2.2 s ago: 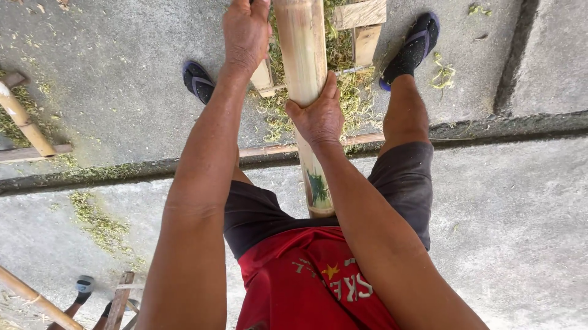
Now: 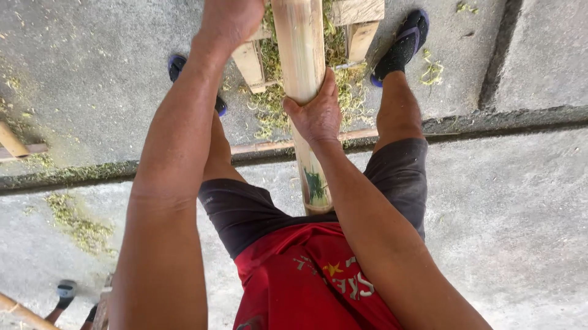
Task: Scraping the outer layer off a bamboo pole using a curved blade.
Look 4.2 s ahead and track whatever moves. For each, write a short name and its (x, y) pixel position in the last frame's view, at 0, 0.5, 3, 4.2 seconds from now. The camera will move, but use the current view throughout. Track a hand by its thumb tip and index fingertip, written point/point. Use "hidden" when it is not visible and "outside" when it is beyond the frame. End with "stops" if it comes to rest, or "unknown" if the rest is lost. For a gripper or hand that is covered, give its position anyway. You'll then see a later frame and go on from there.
bamboo pole: (304, 82) (306, 83) (312, 88) (306, 97)
right hand: (287, 101)/(334, 68) (288, 101)/(337, 68) (295, 102)/(340, 68) outside

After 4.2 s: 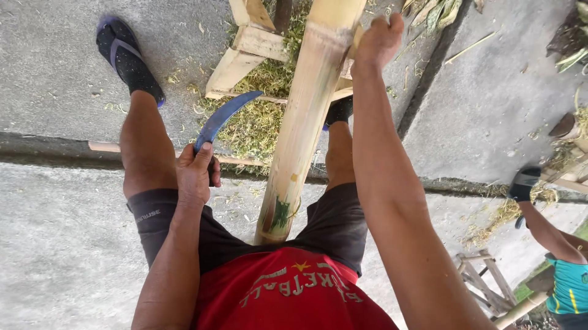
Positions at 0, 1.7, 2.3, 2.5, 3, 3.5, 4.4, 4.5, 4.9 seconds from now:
curved blade knife: (217, 119) (306, 54) (305, 71) (305, 77) (275, 172) (284, 176) (170, 132) stops
left hand: (210, 143)/(211, 153) (293, 59)/(282, 51) (287, 54)/(278, 58) (282, 93)/(274, 99) (258, 185)/(252, 190) (264, 191)/(255, 193) (170, 163)/(174, 167) (172, 163)/(174, 166) (167, 166)/(168, 170)
right hand: (381, 11)/outside (362, 47)/(358, 57) (370, 48)/(369, 64) (359, 68)/(362, 78) (314, 168)/(319, 168) (325, 182)/(330, 176) outside outside outside

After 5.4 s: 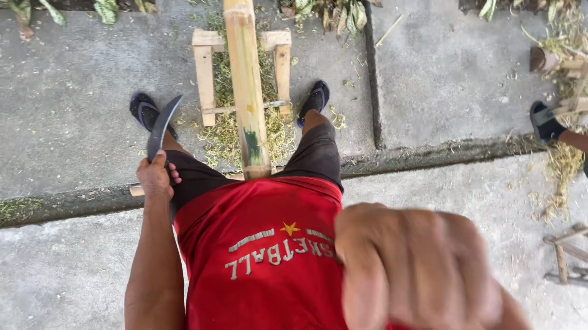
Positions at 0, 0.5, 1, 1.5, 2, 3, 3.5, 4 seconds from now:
curved blade knife: (159, 128) (180, 119) (230, 90) hidden hidden (251, 158) (243, 90) hidden
left hand: (161, 151)/(162, 157) (177, 140)/(178, 147) (220, 106)/(219, 115) (223, 67)/(222, 75) (226, 80)/(228, 87) (241, 162)/(234, 166) (231, 95)/(226, 102) (228, 83)/(225, 88)
right hand: (349, 238)/(366, 246) (297, 176)/(308, 182) (258, 81)/(259, 67) unknown

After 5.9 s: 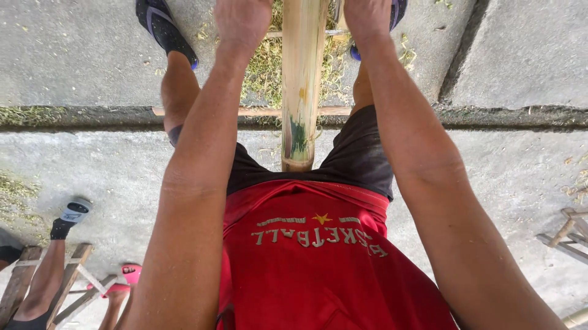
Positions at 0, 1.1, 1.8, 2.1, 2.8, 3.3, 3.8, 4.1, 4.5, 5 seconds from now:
curved blade knife: hidden (281, 43) (282, 36) (283, 34) outside outside outside outside (269, 33) (274, 97)
left hand: outside (264, 52)/(255, 60) unknown
right hand: outside/(354, 5) (326, 42)/(330, 41) unknown

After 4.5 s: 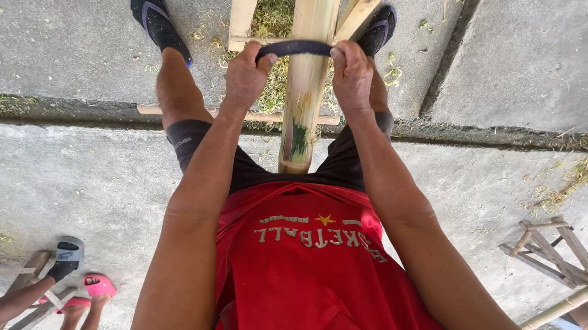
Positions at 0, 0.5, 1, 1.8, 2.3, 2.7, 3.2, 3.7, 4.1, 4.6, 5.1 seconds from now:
curved blade knife: (288, 47) (285, 108) outside (289, 25) (287, 47) outside (281, 122) (219, 89) (219, 108) (210, 105) (194, 109)
left hand: (273, 54)/(267, 58) (271, 109)/(263, 111) outside (273, 27)/(266, 37) (271, 56)/(261, 67) outside (265, 128)/(257, 126) (213, 119)/(213, 125) (222, 139)/(223, 145) (213, 141)/(214, 145) (199, 141)/(202, 144)
right hand: (336, 46)/(338, 52) (327, 107)/(329, 106) unknown

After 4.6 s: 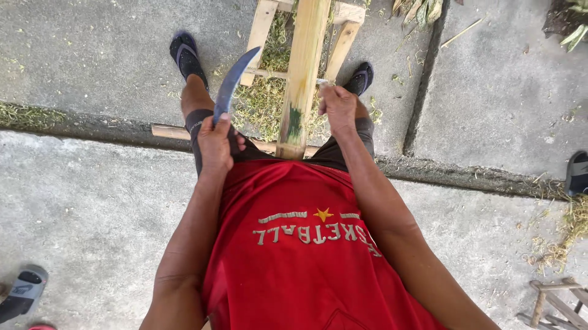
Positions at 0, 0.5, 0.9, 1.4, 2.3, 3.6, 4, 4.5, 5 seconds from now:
curved blade knife: (228, 84) (214, 95) (213, 96) (218, 96) (237, 86) (254, 90) (193, 94) (213, 94) (222, 98)
bamboo pole: (302, 72) (302, 72) (302, 72) (302, 72) (300, 67) (316, 74) (327, 74) stops
left hand: (226, 115)/(226, 121) (213, 123)/(215, 128) (214, 123)/(214, 128) (217, 126)/(218, 131) (237, 112)/(237, 118) (251, 115)/(248, 120) (200, 130)/(197, 135) (207, 124)/(207, 132) (218, 131)/(217, 138)
right hand: (317, 89)/(315, 95) (304, 127)/(306, 110) (319, 115)/(319, 110) (293, 144)/(292, 133) (289, 129)/(294, 120) (288, 132)/(310, 116) (338, 123)/(340, 112) (374, 127)/(374, 120) (345, 133)/(345, 124)

